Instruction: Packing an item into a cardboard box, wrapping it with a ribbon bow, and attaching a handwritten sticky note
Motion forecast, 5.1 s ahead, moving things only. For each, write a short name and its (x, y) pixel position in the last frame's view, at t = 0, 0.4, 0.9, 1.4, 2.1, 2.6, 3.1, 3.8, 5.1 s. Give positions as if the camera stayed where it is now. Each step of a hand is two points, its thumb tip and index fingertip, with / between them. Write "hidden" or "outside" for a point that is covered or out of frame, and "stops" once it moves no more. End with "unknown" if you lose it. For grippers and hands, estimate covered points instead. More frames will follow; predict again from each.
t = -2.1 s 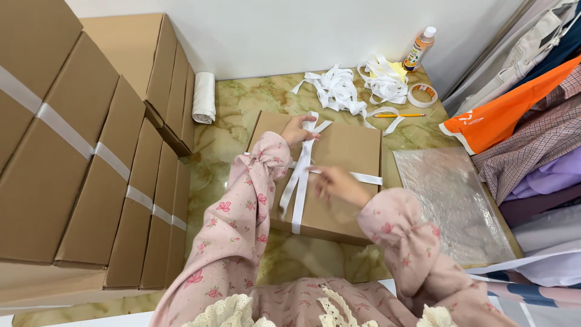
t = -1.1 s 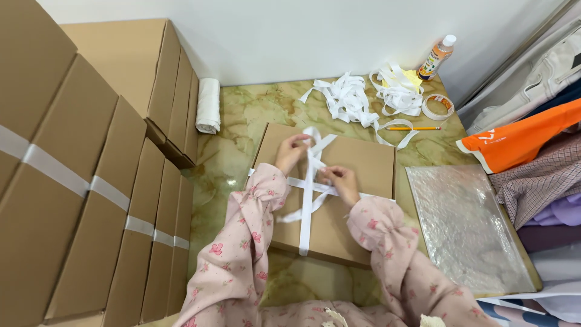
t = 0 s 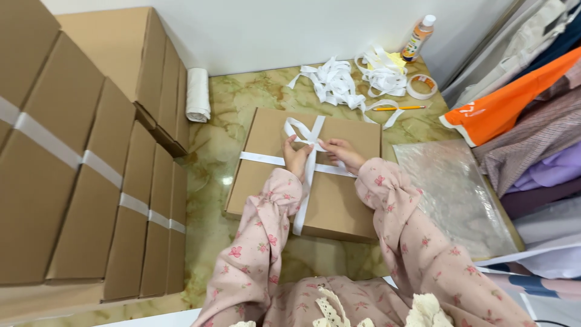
flat brown cardboard box: (307, 174) (307, 174) (307, 174) (307, 174) (307, 174) (307, 174) (307, 174) (316, 185) (306, 213)
white ribbon for the bow: (313, 147) (315, 154) (311, 164) (314, 164) (315, 168) (318, 183) (317, 183) (317, 186) (306, 211)
left hand: (312, 144)/(295, 137) (283, 142)/(281, 141) (225, 153)/(226, 147) (314, 157)/(305, 155) (307, 169)/(300, 169) (305, 184)/(300, 186) (303, 180)/(295, 184) (324, 133)/(324, 130) (292, 148)/(290, 151)
right hand: (317, 142)/(320, 147) (321, 155)/(326, 156) (324, 165)/(313, 161) (325, 167)/(315, 164) (326, 167)/(318, 159) (333, 181)/(328, 181) (333, 184)/(320, 185) (334, 189)/(318, 188) (319, 207)/(308, 214)

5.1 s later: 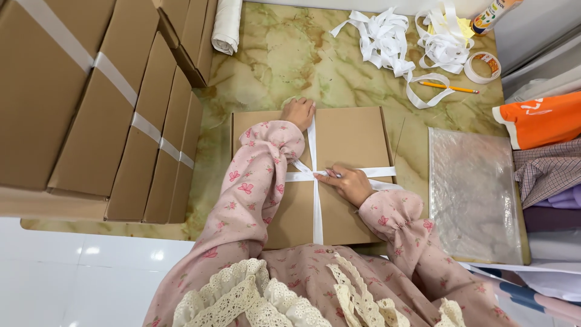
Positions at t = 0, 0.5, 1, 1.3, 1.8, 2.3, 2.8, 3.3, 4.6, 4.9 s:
left hand: (315, 104)/(311, 107) (308, 173)/(300, 167) (301, 174)/(293, 175) (299, 174)/(291, 177) (302, 163)/(309, 162) (298, 145)/(300, 141) (312, 156)/(313, 150) (309, 159)/(313, 151) (309, 161)/(312, 154) (308, 162)/(313, 161)
right hand: (329, 174)/(316, 178) (329, 175)/(314, 177) (327, 174)/(313, 172) (326, 174)/(313, 177) (326, 173)/(314, 177) (324, 172)/(311, 177) (325, 173)/(312, 178) (325, 174)/(316, 178) (323, 155)/(320, 154) (320, 162)/(316, 155)

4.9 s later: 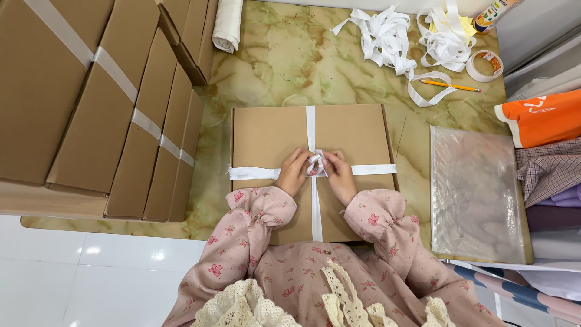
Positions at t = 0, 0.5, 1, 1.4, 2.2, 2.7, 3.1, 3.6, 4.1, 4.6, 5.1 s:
left hand: (311, 159)/(315, 158) (313, 161)/(316, 160) (316, 160)/(312, 143) (313, 167)/(316, 150) (312, 171)/(313, 162) (305, 166)/(310, 160) (309, 168)/(314, 161) (312, 172)/(318, 155) (308, 163)/(312, 158) (285, 168)/(287, 167) (300, 167)/(296, 153)
right hand: (323, 159)/(318, 152) (316, 161)/(325, 151) (323, 161)/(314, 156) (315, 154)/(315, 149) (326, 177)/(322, 176) (326, 173)/(322, 177) (324, 170)/(319, 173) (320, 170)/(320, 171) (325, 170)/(322, 172) (343, 169)/(342, 171) (338, 181)/(340, 171)

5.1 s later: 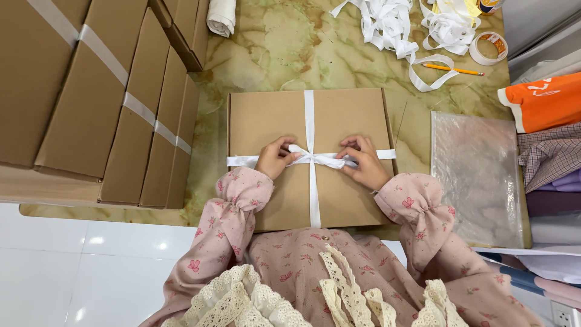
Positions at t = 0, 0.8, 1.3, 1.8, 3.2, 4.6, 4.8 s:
left hand: (298, 155)/(294, 140) (293, 155)/(289, 143) (291, 159)/(291, 151) (288, 154)/(287, 145) (290, 149)/(279, 158) (291, 148)/(287, 152) (288, 146)/(282, 149)
right hand: (337, 168)/(338, 158) (337, 167)/(338, 152) (338, 157)/(342, 152) (342, 150)/(346, 135) (340, 152)/(338, 144) stops

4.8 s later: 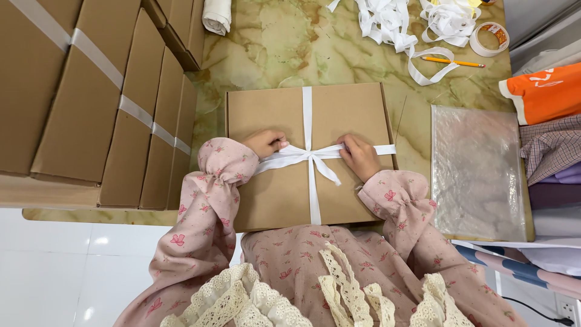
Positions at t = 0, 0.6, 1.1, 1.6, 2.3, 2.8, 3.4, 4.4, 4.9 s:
flat brown cardboard box: (310, 154) (310, 154) (310, 154) (313, 159) (326, 134) (314, 131) stops
yellow pencil: (452, 61) (452, 61) (452, 61) (452, 61) (452, 61) (452, 61) (493, 66) (351, 38) (352, 35)
loose white ribbon strand: (430, 65) (430, 65) (430, 65) (430, 65) (430, 65) (430, 65) (430, 65) (408, 71) (421, 20)
left hand: (286, 144)/(280, 147) (286, 140)/(282, 136) (284, 139)/(282, 142) (245, 122)/(226, 116) (275, 85)/(264, 64) (340, 57)/(336, 56) (339, 53)/(336, 55) (350, 30)/(358, 43) (350, 28)/(360, 39)
right hand: (342, 148)/(339, 142) (353, 139)/(354, 137) (341, 149)/(343, 141) (395, 130)/(396, 123) (407, 104)/(409, 101) (461, 77)/(459, 89) (509, 70)/(515, 73) (398, 104)/(426, 62) (424, 21)/(427, 22)

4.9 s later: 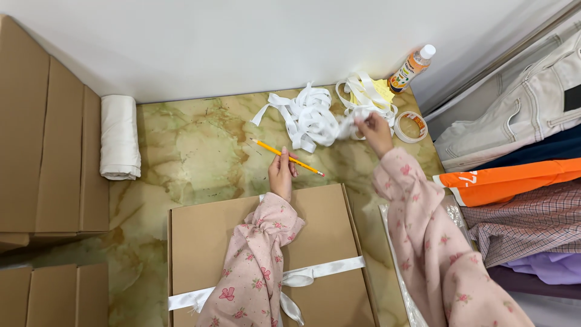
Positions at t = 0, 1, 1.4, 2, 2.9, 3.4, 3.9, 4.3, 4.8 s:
yellow pencil: (288, 157) (284, 149) (286, 149) (283, 147) (268, 288) (307, 315) (306, 319) outside (305, 319)
yellow sticky notes: (382, 91) (382, 91) (387, 92) (390, 77) (311, 303) outside outside (396, 320) outside
left hand: (283, 150)/(297, 157) (272, 148)/(286, 145) (273, 149)/(287, 145) (271, 147)/(284, 142) (289, 299)/(276, 277) outside/(317, 306) outside/(317, 305) outside/(321, 321) outside/(313, 303)
right hand: (355, 120)/(358, 120) (391, 102)/(397, 98) (390, 102)/(396, 95) (399, 109)/(395, 89) (341, 290)/(339, 281) (352, 317)/(369, 301) (351, 302)/(348, 290) (374, 289)/(383, 309) outside

